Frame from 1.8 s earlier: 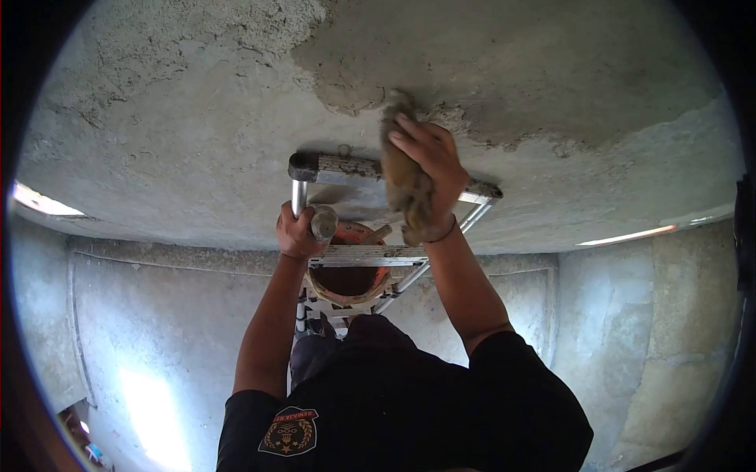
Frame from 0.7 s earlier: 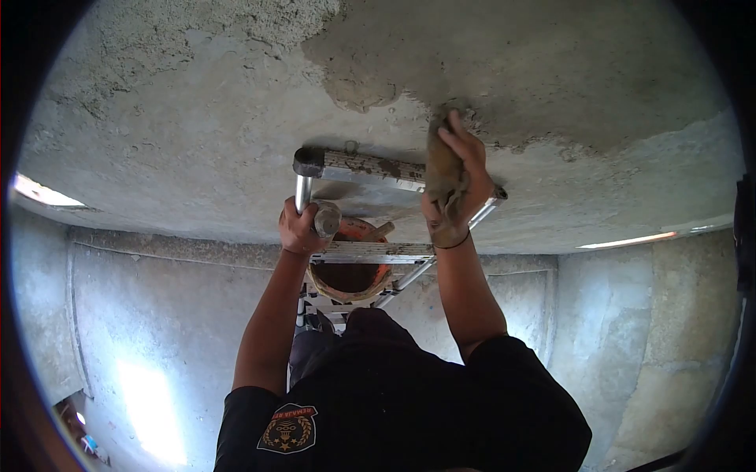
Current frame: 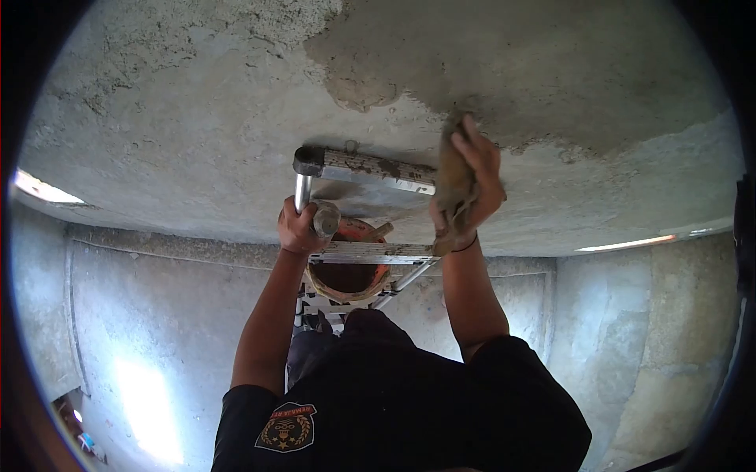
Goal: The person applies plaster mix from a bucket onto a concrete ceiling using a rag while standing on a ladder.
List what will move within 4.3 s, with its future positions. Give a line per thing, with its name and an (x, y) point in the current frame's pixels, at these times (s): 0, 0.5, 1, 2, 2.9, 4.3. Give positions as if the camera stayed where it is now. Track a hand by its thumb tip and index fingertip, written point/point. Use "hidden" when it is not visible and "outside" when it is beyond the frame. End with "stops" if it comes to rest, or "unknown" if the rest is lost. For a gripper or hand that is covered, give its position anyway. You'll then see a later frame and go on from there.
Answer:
brown plaster-stained rag: (455, 181) (429, 179) (441, 179) (457, 195) (478, 189) (439, 163)
right hand: (423, 196)/(444, 132) (409, 186)/(426, 132) (421, 199)/(442, 124) (440, 191)/(455, 142) (462, 174)/(482, 132) (429, 131)/(435, 105)

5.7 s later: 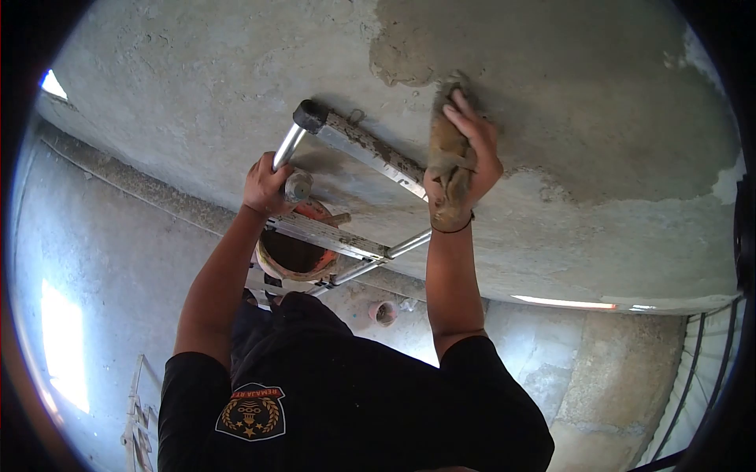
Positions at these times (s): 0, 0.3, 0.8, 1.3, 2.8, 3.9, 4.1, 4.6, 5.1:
brown plaster-stained rag: (449, 155) (431, 147) (434, 163) (474, 172) (477, 154) (472, 151) (427, 135) (407, 148) (403, 156)
right hand: (434, 148)/(452, 106) (414, 126)/(444, 97) (418, 142)/(437, 109) (470, 133)/(473, 111) (486, 139)/(501, 108) (470, 124)/(486, 103) (433, 118)/(439, 93) (406, 135)/(423, 107) (395, 138)/(414, 111)

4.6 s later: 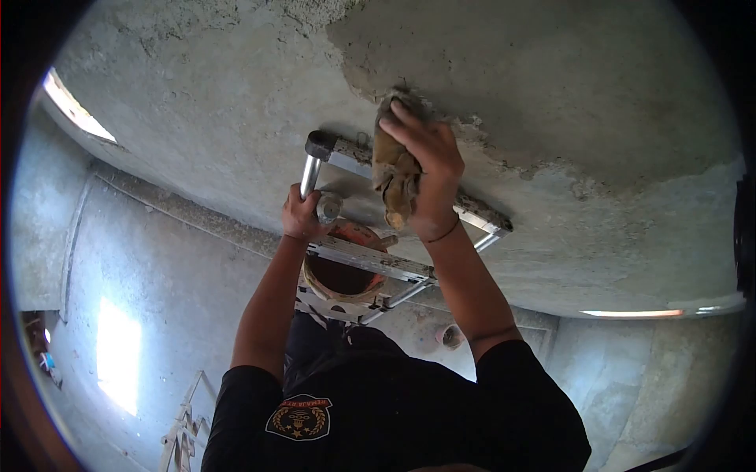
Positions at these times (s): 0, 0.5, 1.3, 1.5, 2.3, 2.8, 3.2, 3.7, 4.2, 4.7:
brown plaster-stained rag: (393, 162) (391, 170) (388, 141) (373, 171) (373, 167) (397, 148) (391, 145) (382, 144) (356, 151) (348, 116)
right hand: (392, 149)/(400, 118) (379, 154)/(395, 124) (391, 129)/(394, 96) (375, 151)/(373, 119) (377, 142)/(370, 113) (395, 129)/(399, 97) (391, 127)/(388, 94) (377, 130)/(382, 101) (359, 141)/(363, 107) (341, 104)/(349, 64)

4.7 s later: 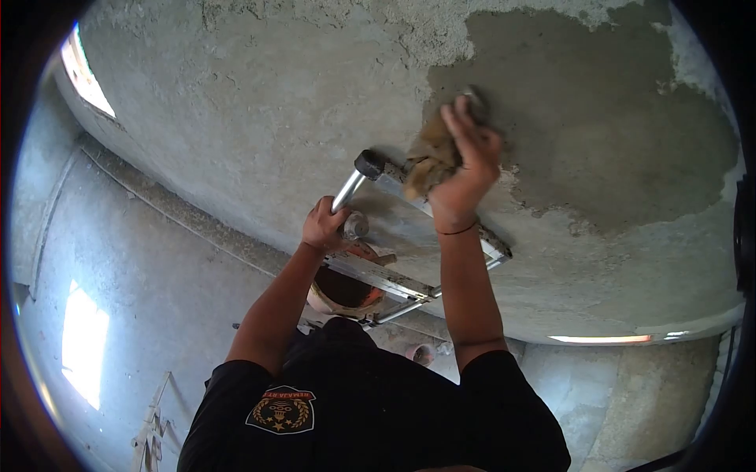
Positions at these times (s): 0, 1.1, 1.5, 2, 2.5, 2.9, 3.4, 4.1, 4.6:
brown plaster-stained rag: (435, 150) (451, 155) (396, 168) (476, 151) (526, 139) (564, 141) (513, 116) (553, 100) (498, 109)
right hand: (428, 138)/(447, 107) (443, 133)/(444, 106) (397, 156)/(399, 128) (469, 116)/(468, 97) (509, 120)/(511, 91) (535, 123)/(545, 93) (510, 108)/(531, 79) (528, 88)/(538, 63) (508, 95)/(510, 75)

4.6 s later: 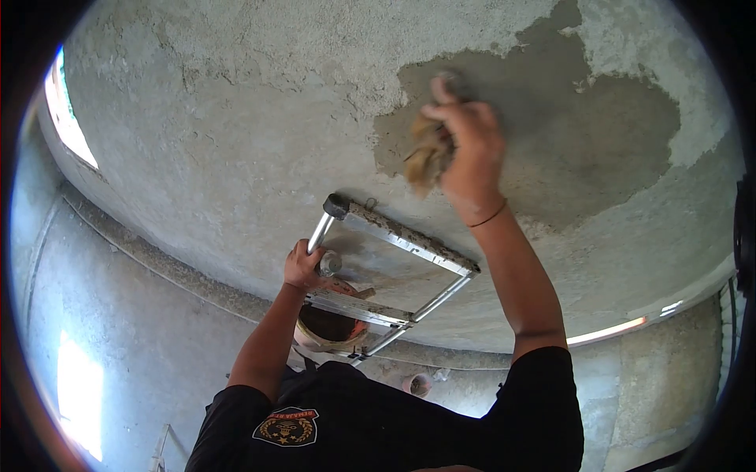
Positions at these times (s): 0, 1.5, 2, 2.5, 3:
brown plaster-stained rag: (430, 144) (496, 136) (549, 100) (555, 97) (562, 124)
right hand: (438, 130)/(436, 113) (498, 118)/(504, 98) (535, 87)/(556, 64) (545, 84)/(560, 64) (560, 110)/(577, 94)

